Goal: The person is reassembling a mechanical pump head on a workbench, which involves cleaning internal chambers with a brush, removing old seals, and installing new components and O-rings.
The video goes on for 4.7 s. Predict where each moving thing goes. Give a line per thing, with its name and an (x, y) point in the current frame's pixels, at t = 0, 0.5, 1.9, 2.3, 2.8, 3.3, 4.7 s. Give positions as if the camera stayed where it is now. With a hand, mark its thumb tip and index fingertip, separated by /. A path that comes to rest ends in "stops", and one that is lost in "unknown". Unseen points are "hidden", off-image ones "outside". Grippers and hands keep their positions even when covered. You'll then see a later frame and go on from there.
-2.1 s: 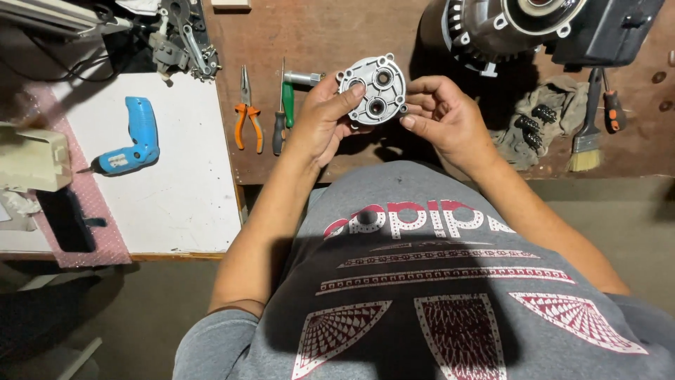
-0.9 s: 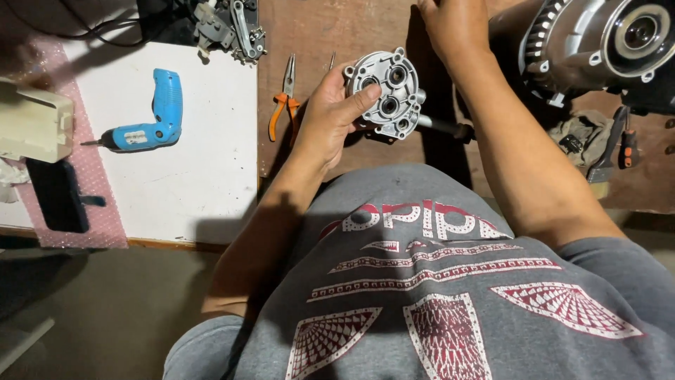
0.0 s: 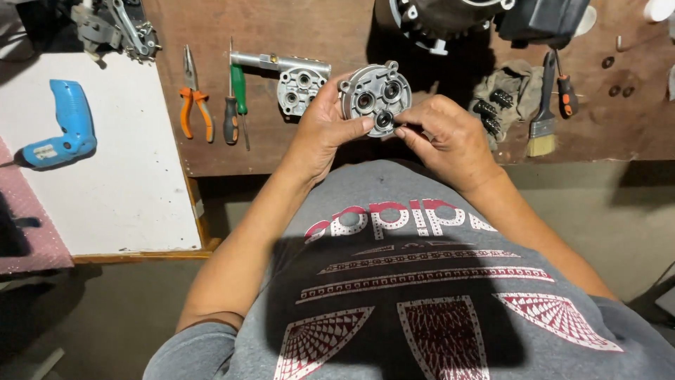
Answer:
round metal pump plate with three bores: (377, 99) (431, 135) (409, 142) (407, 138) stops
small orange and black screwdriver: (565, 90) (565, 90) (565, 90) (565, 90) (564, 77) (484, 144) (421, 153)
worn dark seal ring: (365, 101) (418, 135) (401, 137) (398, 132) stops
left hand: (375, 124)/(360, 76) (430, 158)/(412, 112) (407, 152)/(388, 118) (399, 144)/(386, 123) (396, 146)/(382, 125) (403, 165)/(391, 116) (406, 163)/(391, 118)
right hand: (398, 130)/(396, 118) (450, 161)/(444, 156) (427, 153)/(435, 142) (429, 150)/(436, 144) (557, 81)/(568, 70) (497, 151)/(489, 144) (417, 157)/(418, 148)

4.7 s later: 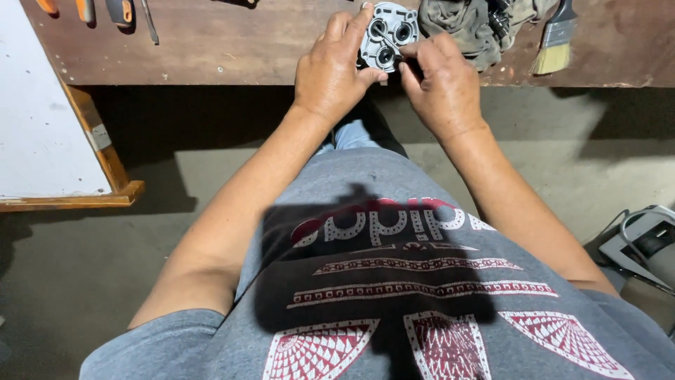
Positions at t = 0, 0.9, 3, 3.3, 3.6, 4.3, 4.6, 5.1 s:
small orange and black screwdriver: (409, 60) (412, 59) (513, 70) (593, 22) outside outside stops
left hand: (388, 78)/(370, 4) (387, 78)/(365, 1) outside outside (340, 62)/(337, 41) (362, 97)/(357, 79) (370, 92)/(369, 76) (398, 73)/(399, 77)
right hand: (403, 65)/(406, 51) (407, 64)/(409, 51) (504, 75)/(510, 60) (585, 34)/(594, 14) outside outside outside (395, 91)/(399, 65)

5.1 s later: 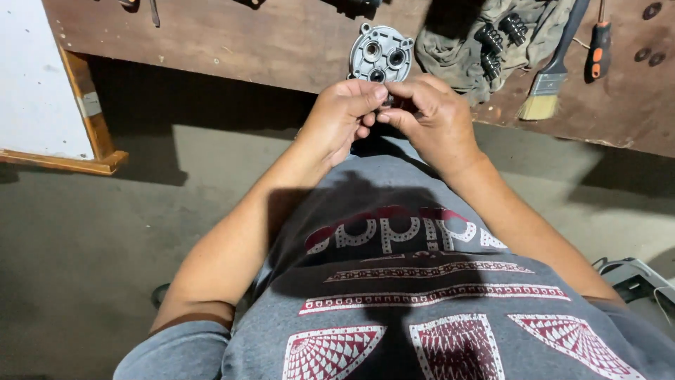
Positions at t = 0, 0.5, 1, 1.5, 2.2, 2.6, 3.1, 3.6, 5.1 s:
black rubber seal ring: (387, 100) (367, 92) (368, 85) (371, 52) (372, 49) (372, 50) (371, 50) (374, 51) hidden
left hand: (385, 92)/(387, 95) (367, 95)/(371, 98) (362, 83)/(366, 81) (349, 74)/(354, 73) (355, 68)/(357, 66) (354, 56)/(357, 53) (356, 57)/(357, 52) (363, 55)/(358, 45) (364, 52)/(359, 45)
right hand: (379, 109)/(386, 85) (368, 93)/(368, 92) (370, 90)/(377, 90) (373, 62)/(380, 55) (385, 58)/(387, 54) (377, 55)/(384, 58) (392, 51)/(395, 48) (378, 51)/(385, 28) (373, 50)/(386, 30)

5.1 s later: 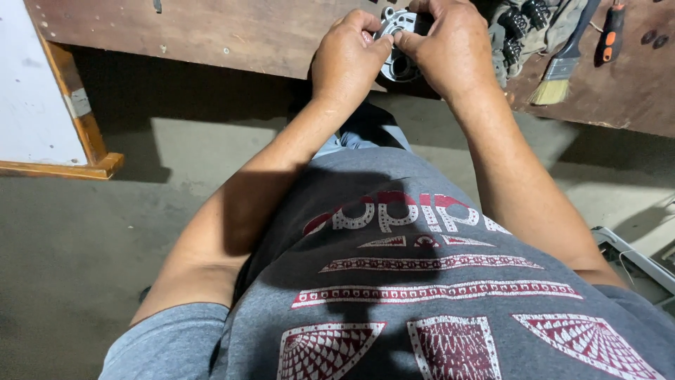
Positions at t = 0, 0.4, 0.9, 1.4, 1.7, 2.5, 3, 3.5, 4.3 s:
left hand: (388, 39)/(380, 31) (390, 37)/(380, 31) (388, 39)/(378, 30) (396, 33)/(376, 35) (396, 33)/(376, 36) (395, 36)/(376, 37) (387, 40)/(379, 28) (388, 45)/(380, 29) (385, 34)/(364, 32)
right hand: (396, 37)/(409, 15) (394, 37)/(410, 14) (408, 38)/(410, 16) (405, 38)/(410, 12) (404, 39)/(409, 19) (395, 40)/(412, 20) (412, 33)/(409, 11) (413, 32)/(410, 11) (577, 61)/(587, 47)

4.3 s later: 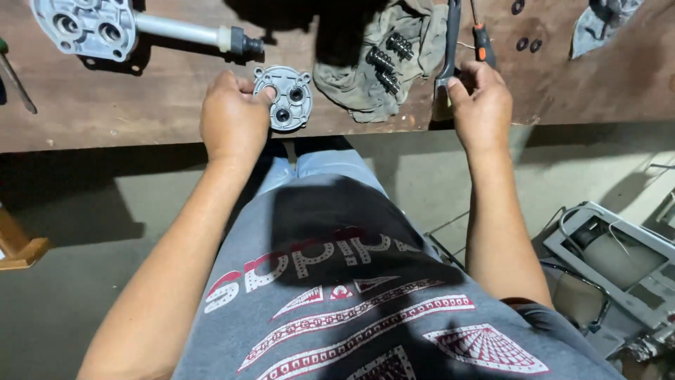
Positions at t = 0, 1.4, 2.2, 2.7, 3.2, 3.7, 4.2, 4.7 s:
paintbrush with dark handle: (448, 69) (310, 119) (278, 104) (276, 106) (305, 111) (303, 114) (305, 121) (305, 123)
left hand: (269, 89)/(249, 91) (278, 96)/(259, 95) (278, 96)/(258, 91) (279, 95)/(260, 90) (270, 97)/(259, 91) (267, 95)/(256, 91) (270, 98)/(263, 89) (275, 100)/(264, 91)
right hand: (454, 80)/(461, 66) (321, 136)/(297, 99) (289, 124)/(281, 96) (285, 122)/(280, 93) (311, 118)/(297, 93) (303, 121)/(292, 96) (312, 132)/(295, 105) (307, 131)/(294, 103)

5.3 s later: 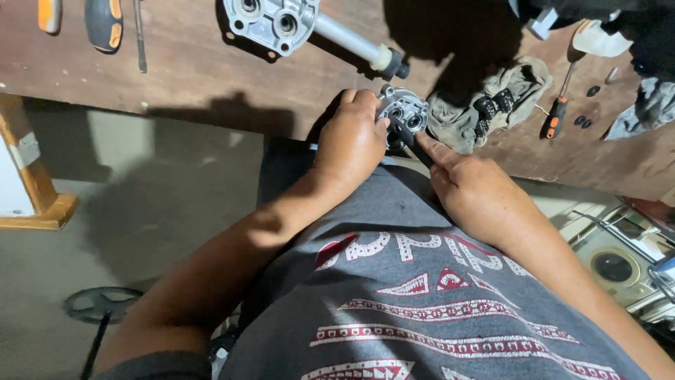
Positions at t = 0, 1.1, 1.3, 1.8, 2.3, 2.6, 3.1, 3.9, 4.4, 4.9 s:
right hand: (437, 170)/(417, 133) (427, 164)/(417, 154) (429, 167)/(415, 143) (428, 161)/(411, 136) (423, 159)/(410, 134) (420, 153)/(409, 135) (421, 158)/(413, 140) (427, 163)/(419, 143) stops

